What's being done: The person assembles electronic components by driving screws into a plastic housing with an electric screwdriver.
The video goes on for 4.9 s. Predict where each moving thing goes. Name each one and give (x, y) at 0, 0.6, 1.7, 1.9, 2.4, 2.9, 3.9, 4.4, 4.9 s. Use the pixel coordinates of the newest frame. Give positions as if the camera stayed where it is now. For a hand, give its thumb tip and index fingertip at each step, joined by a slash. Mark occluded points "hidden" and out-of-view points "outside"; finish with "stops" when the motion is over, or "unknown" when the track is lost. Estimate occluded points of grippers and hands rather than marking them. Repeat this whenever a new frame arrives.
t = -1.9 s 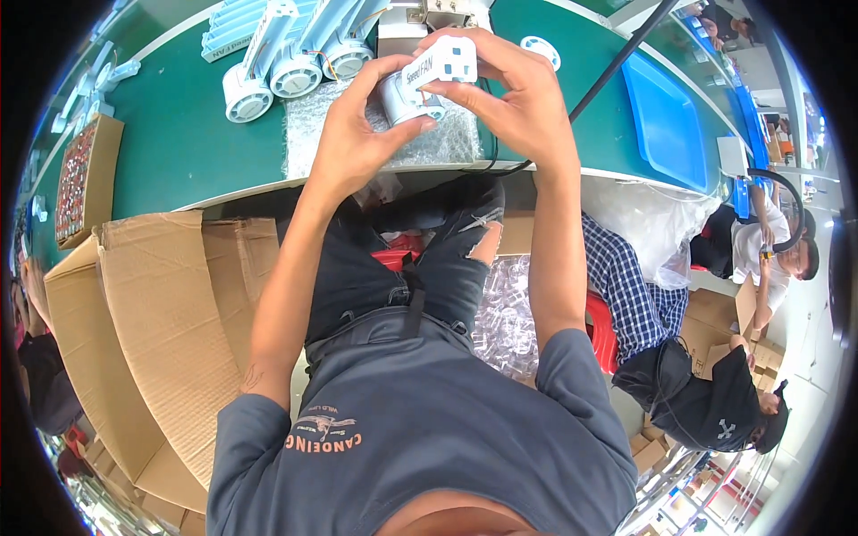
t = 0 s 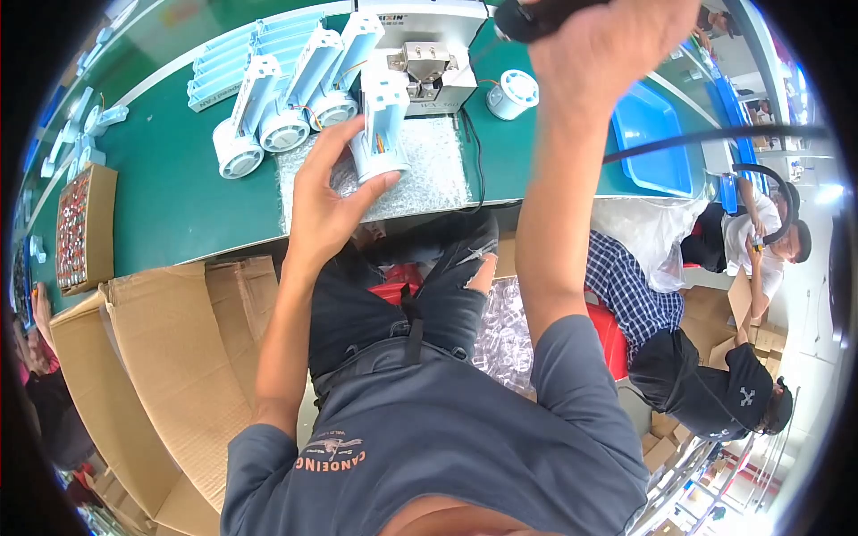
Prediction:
black electric screwdriver: (543, 16) hidden hidden (458, 39) (537, 53) (503, 62) (468, 24) (475, 8) (494, 31)

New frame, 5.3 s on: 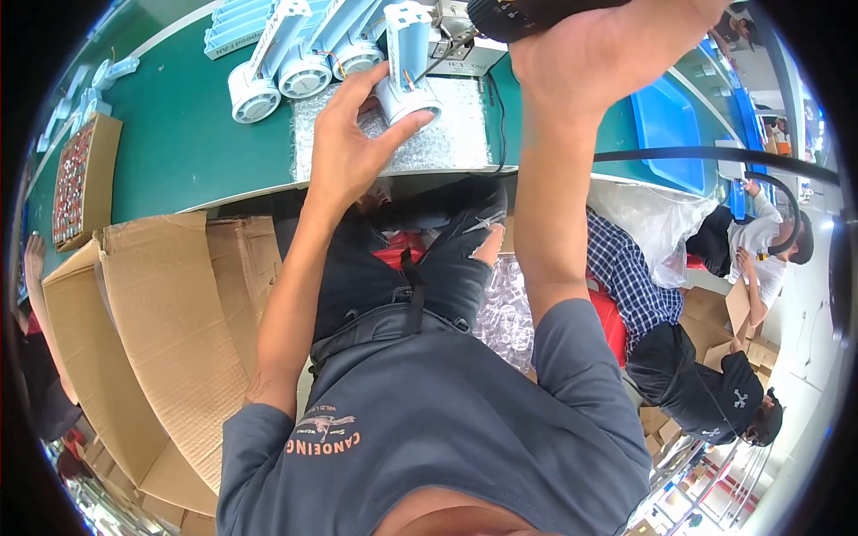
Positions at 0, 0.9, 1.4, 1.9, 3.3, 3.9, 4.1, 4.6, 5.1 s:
black electric screwdriver: (530, 13) (500, 9) (600, 27) (582, 44) hidden (536, 55) (548, 9) (562, 31) hidden
light blue fan housing: (408, 67) (412, 70) (411, 74) (416, 74) (405, 86) (419, 80) (412, 99) (435, 85) (410, 85)
left hand: (428, 119)/(392, 69) (429, 121)/(396, 70) (418, 124)/(404, 94) (417, 132)/(412, 115) (414, 121)/(382, 76) (402, 119)/(398, 109) (390, 124)/(385, 118) (420, 138)/(414, 128) (417, 136)/(398, 73)

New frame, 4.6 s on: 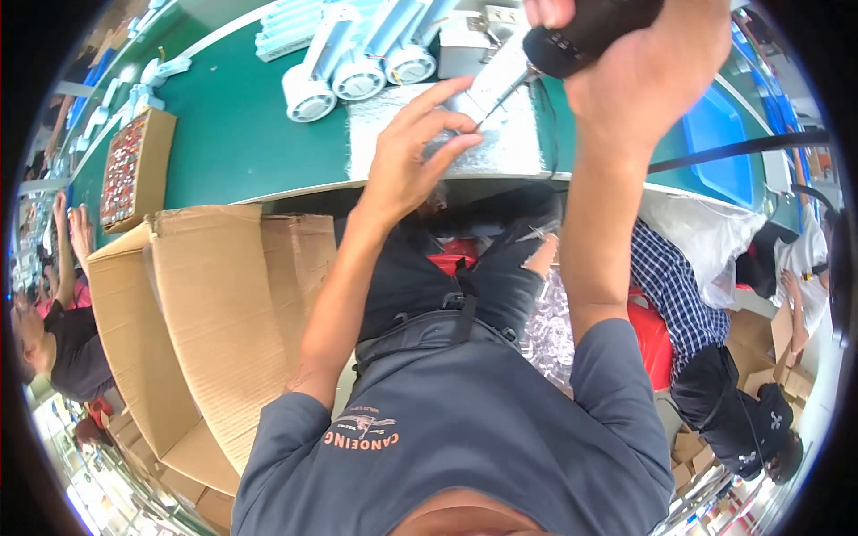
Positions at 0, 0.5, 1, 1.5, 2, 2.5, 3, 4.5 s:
black electric screwdriver: (597, 27) hidden hidden hidden hidden hidden (699, 22) outside
light blue fan housing: (485, 88) (462, 89) (466, 89) (459, 88) (461, 90) (470, 86) outside outside
light blue fan housing: (316, 70) (316, 70) (316, 70) (316, 70) (316, 70) (316, 70) (316, 70) (287, 89)
left hand: (472, 141)/(467, 131) (469, 139)/(449, 76) (465, 141)/(449, 85) (455, 141)/(447, 84) (457, 141)/(449, 85) (470, 141)/(455, 86) (233, 3)/(244, 1) (310, 109)/(276, 86)

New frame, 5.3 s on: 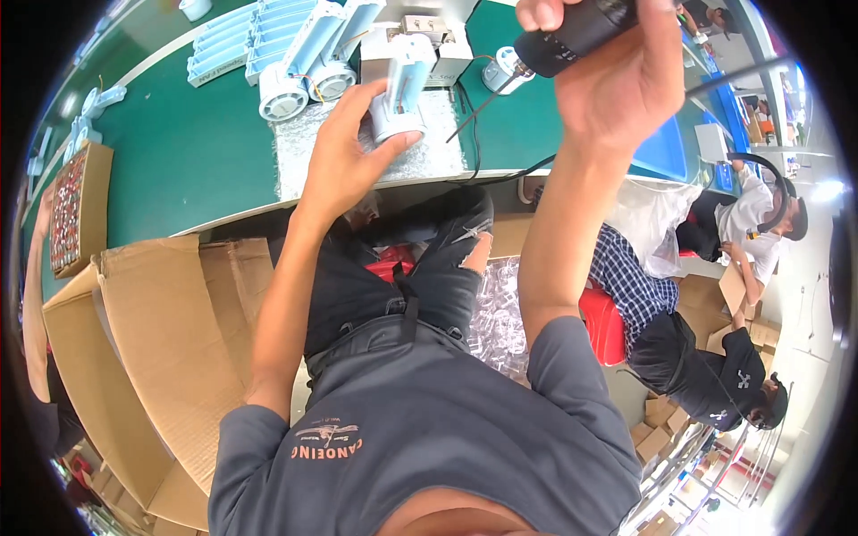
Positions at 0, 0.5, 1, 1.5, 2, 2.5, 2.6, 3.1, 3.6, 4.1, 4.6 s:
black electric screwdriver: (590, 27) (566, 9) outside (648, 14) (579, 7) outside outside (518, 16) (468, 22) (453, 20) (589, 11)
light blue fan housing: (401, 94) (397, 99) (400, 98) (384, 94) (386, 85) stops
left hand: (412, 141)/(387, 93) (413, 140)/(383, 93) (418, 143)/(387, 90) (408, 141)/(374, 93) (402, 135)/(371, 91) (400, 134)/(369, 92) (398, 134)/(369, 92) (402, 130)/(375, 84) stops

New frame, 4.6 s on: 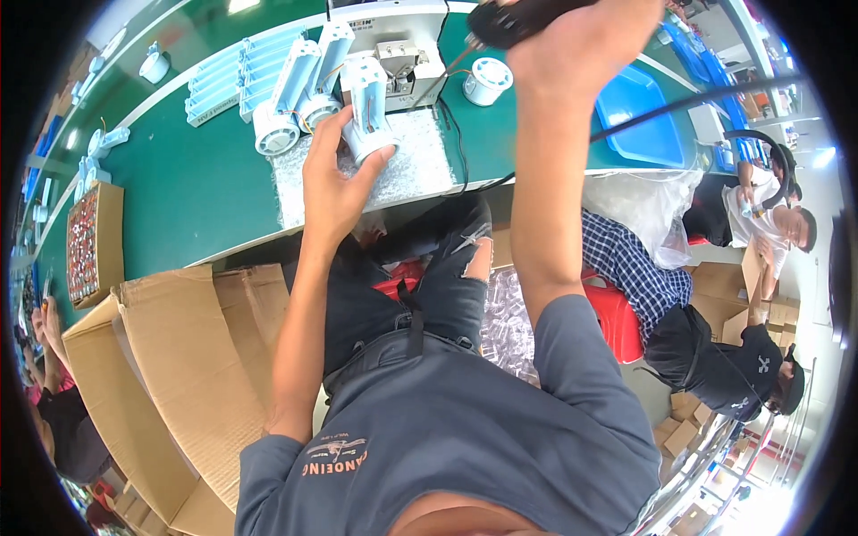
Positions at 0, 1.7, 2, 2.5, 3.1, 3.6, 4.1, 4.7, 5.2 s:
black electric screwdriver: (526, 16) (516, 61) (392, 99) (385, 98) (412, 9) (422, 12) (424, 23) (406, 35) (457, 31)
light blue fan housing: (366, 113) (371, 119) (376, 122) (376, 124) (381, 125) (365, 110) (368, 113) stops

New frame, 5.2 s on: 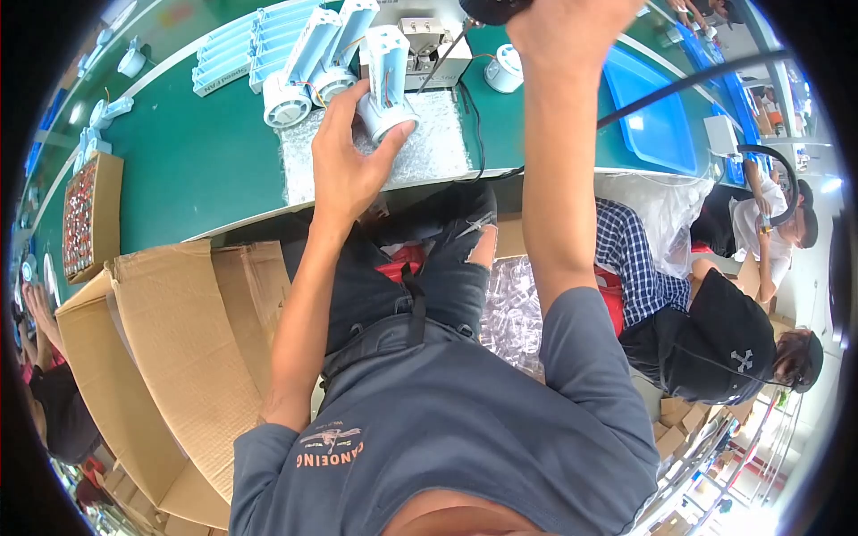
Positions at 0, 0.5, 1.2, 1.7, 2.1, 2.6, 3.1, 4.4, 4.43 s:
black electric screwdriver: (491, 9) (426, 21) (440, 27) (444, 25) (420, 31) outside (698, 80) outside outside
light blue fan housing: (385, 87) (384, 91) (390, 93) (396, 91) (383, 97) (387, 83) (250, 146) (178, 31) (181, 29)
left hand: (409, 127)/(372, 87) (407, 128)/(371, 90) (408, 133)/(378, 89) (408, 133)/(376, 91) (404, 134)/(374, 92) (407, 125)/(378, 85) (278, 179)/(235, 148) (178, 39)/(168, 43) (180, 39)/(168, 43)

